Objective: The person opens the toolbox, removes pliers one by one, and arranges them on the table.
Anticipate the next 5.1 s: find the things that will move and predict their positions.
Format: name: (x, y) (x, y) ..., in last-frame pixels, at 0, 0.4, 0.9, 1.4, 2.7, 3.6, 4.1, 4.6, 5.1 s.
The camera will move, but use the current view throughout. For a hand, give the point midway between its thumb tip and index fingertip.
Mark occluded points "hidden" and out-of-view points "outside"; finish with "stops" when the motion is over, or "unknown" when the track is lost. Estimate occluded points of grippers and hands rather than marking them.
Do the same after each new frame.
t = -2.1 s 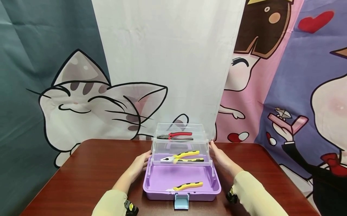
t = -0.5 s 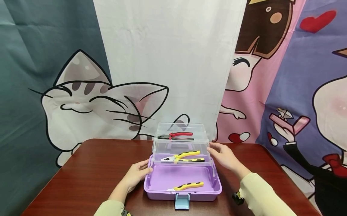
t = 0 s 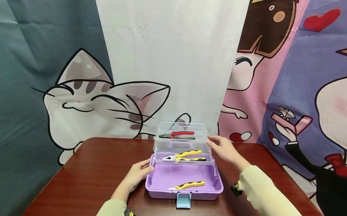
right hand: (207, 140) (206, 140) (201, 139) (197, 140) (188, 139) (186, 139) (186, 135) (188, 139) (189, 141)

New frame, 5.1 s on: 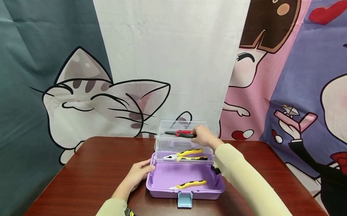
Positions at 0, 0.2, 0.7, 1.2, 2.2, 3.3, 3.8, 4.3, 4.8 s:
red and black needle-nose pliers: (182, 134) (181, 134) (181, 134) (181, 134) (182, 134) (184, 133) (185, 133) (190, 130) (196, 131)
right hand: (190, 140) (188, 141) (187, 139) (188, 136) (190, 141) (192, 137) (191, 137) (196, 135) (201, 137)

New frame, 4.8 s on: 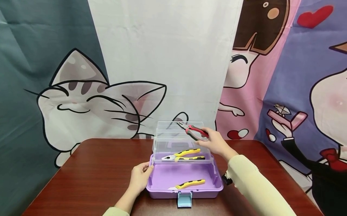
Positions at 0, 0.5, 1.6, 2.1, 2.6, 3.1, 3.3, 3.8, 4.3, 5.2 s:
red and black needle-nose pliers: (192, 131) (198, 131) (218, 140) (223, 146) (228, 151) (231, 153) (232, 154) (233, 157) (232, 159) (230, 161)
right hand: (197, 137) (204, 137) (223, 148) (229, 153) (234, 158) (237, 162) (237, 163) (239, 166) (238, 168) (236, 174)

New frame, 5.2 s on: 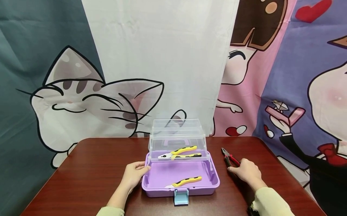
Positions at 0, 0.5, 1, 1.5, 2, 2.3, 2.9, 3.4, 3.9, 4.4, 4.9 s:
right hand: (235, 170) (234, 171) (233, 172) (233, 172) (231, 173) (232, 174) (231, 168) (227, 160) (218, 155) (212, 152) (205, 150)

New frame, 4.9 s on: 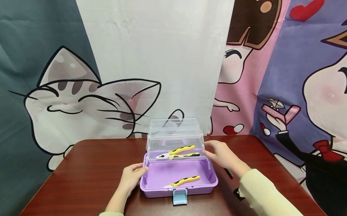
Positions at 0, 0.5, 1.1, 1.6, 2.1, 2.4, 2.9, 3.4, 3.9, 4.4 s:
right hand: (203, 149) (197, 149) (192, 150) (188, 152) (187, 152) (186, 151) (184, 152) (184, 152) (185, 157) (185, 156)

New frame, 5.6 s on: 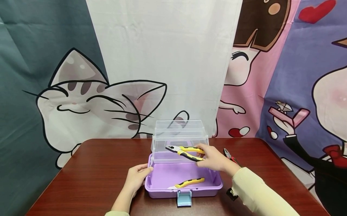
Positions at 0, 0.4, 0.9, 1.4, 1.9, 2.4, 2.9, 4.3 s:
yellow and black combination pliers: (185, 152) (188, 152) (193, 151) (199, 152) (203, 153) (207, 154) (211, 156) (231, 159)
right hand: (195, 157) (197, 159) (201, 158) (207, 159) (211, 161) (213, 162) (217, 164) (237, 166)

